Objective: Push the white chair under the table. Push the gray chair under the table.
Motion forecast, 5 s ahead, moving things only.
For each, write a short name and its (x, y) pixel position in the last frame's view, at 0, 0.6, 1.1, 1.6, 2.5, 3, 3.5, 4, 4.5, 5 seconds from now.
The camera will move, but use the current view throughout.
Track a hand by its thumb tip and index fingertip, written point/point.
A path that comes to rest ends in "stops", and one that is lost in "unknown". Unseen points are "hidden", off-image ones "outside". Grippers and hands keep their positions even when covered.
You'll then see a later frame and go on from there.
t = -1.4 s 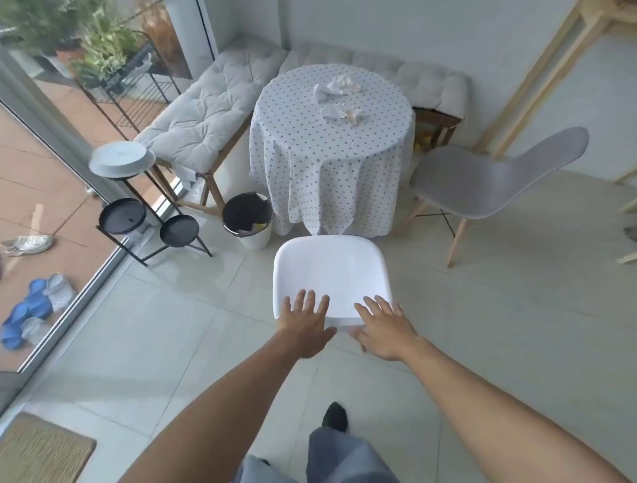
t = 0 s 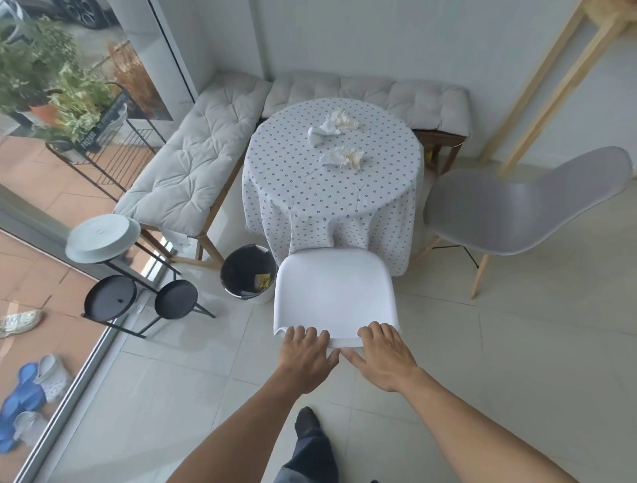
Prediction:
white chair: (334, 297) (324, 253) (325, 242) (347, 253) stops
gray chair: (513, 214) (513, 214) (513, 214) (513, 214) (513, 214) (513, 214) (513, 214) (500, 204) (492, 204) (454, 192)
left hand: (337, 348)/(317, 340) (315, 280)/(302, 277) (316, 256)/(308, 248) (347, 236)/(348, 214) (519, 168)/(498, 152) (528, 140)/(504, 130) (572, 158)/(540, 154) (634, 170)/(600, 174) (630, 160)/(606, 175) (573, 139)/(558, 155)
right hand: (345, 348)/(364, 340) (322, 279)/(342, 279) (322, 253)/(342, 255) (380, 235)/(392, 223) (550, 163)/(547, 153) (552, 134)/(542, 127) (583, 148)/(559, 143) (635, 169)/(608, 168) (624, 159)/(607, 161) (566, 138)/(550, 141)

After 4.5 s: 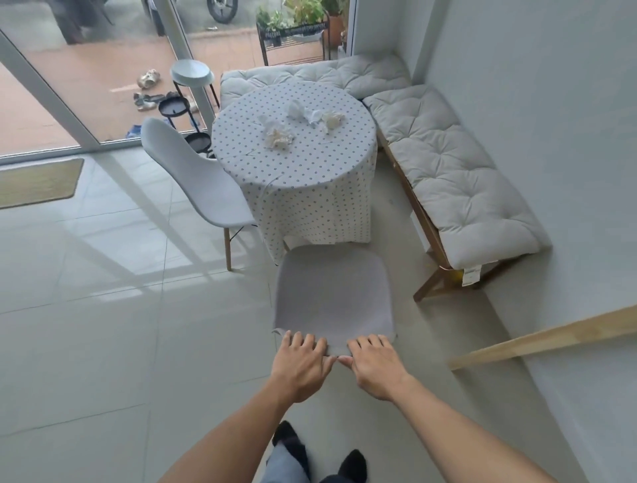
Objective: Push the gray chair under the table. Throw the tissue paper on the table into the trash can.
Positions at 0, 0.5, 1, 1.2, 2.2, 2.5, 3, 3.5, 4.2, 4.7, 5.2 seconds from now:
gray chair: (333, 301) (337, 262) (336, 237) (336, 235) (347, 247) (347, 247) (347, 247) (347, 247) hidden hidden hidden
crumpled tissue paper: (276, 136) (276, 136) (276, 136) (276, 136) (276, 136) (276, 136) (276, 136) (276, 136) (267, 123) (213, 91) (183, 104)
bunch of crumpled white tissues: (316, 118) (316, 118) (316, 118) (316, 118) (316, 118) (316, 118) (316, 118) (316, 118) (302, 114) (255, 103) (202, 114)
left hand: (334, 355)/(318, 343) (352, 287)/(334, 287) (360, 238)/(343, 242) (359, 233)/(343, 239) (279, 160)/(269, 151) (247, 142)/(240, 133) (256, 125)/(248, 110) (278, 140)/(283, 122) (258, 120)/(264, 122) (205, 92)/(212, 91) (174, 104)/(178, 105)
right hand: (342, 354)/(355, 351) (361, 285)/(368, 281) (368, 236)/(372, 234) (366, 232)/(370, 230) (302, 159)/(311, 154) (283, 138)/(294, 133) (295, 113)/(308, 106) (308, 113)/(320, 105) (306, 116)/(305, 114) (262, 95)/(259, 95) (208, 110)/(206, 109)

